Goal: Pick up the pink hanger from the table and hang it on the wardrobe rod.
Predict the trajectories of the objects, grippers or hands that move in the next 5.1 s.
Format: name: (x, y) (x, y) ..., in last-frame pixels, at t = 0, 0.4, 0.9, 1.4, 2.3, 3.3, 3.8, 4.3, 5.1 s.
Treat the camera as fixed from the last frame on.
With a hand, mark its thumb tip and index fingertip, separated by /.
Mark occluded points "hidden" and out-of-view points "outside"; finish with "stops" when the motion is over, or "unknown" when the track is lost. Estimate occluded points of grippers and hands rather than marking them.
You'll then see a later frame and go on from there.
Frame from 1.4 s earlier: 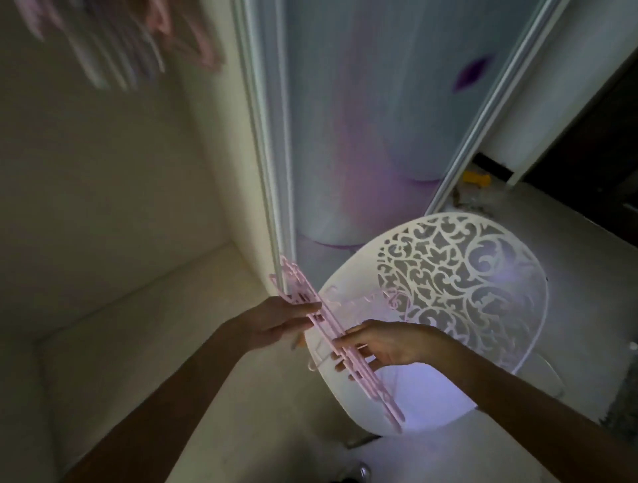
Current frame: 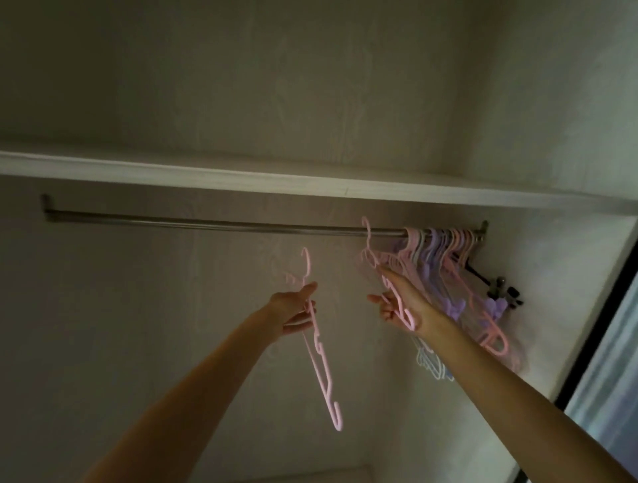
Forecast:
pink plastic hanger: (389, 289) (373, 297) (398, 291) hidden hidden hidden hidden hidden hidden
pink plastic hanger: (316, 344) (315, 319) (333, 316) (394, 311) (379, 295) hidden hidden hidden hidden
left hand: (318, 283)/(316, 301) (323, 264)/(319, 280) (334, 268)/(331, 285) (378, 258)/(368, 281) (314, 262)/(316, 218) (339, 299)/(342, 275) outside outside outside
right hand: (375, 271)/(374, 280) (378, 262)/(392, 263) (397, 245)/(399, 221) (374, 289)/(375, 290) (358, 249)/(365, 222) (433, 326)/(429, 316) outside outside outside

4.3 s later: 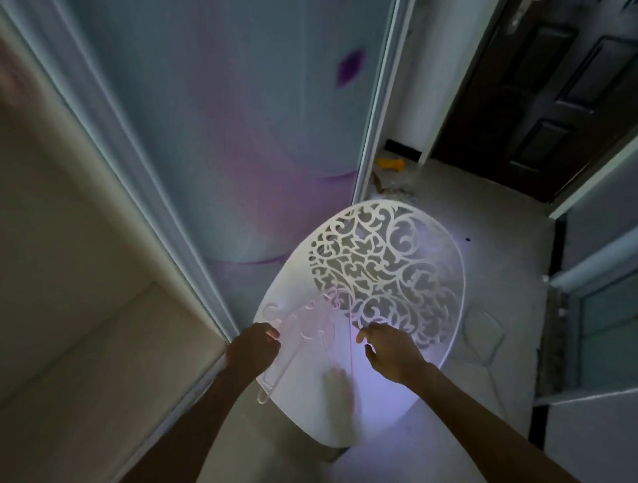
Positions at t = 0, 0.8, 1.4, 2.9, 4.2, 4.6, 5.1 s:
pink plastic hanger: (341, 334) (335, 344) (358, 337) outside outside outside hidden
pink plastic hanger: (289, 344) (294, 345) (286, 333) hidden outside outside outside
left hand: (273, 338)/(279, 332) (298, 355)/(283, 342) (279, 317)/(286, 320) unknown
right hand: (367, 338)/(356, 333) (322, 359)/(351, 340) (342, 332)/(349, 339) unknown

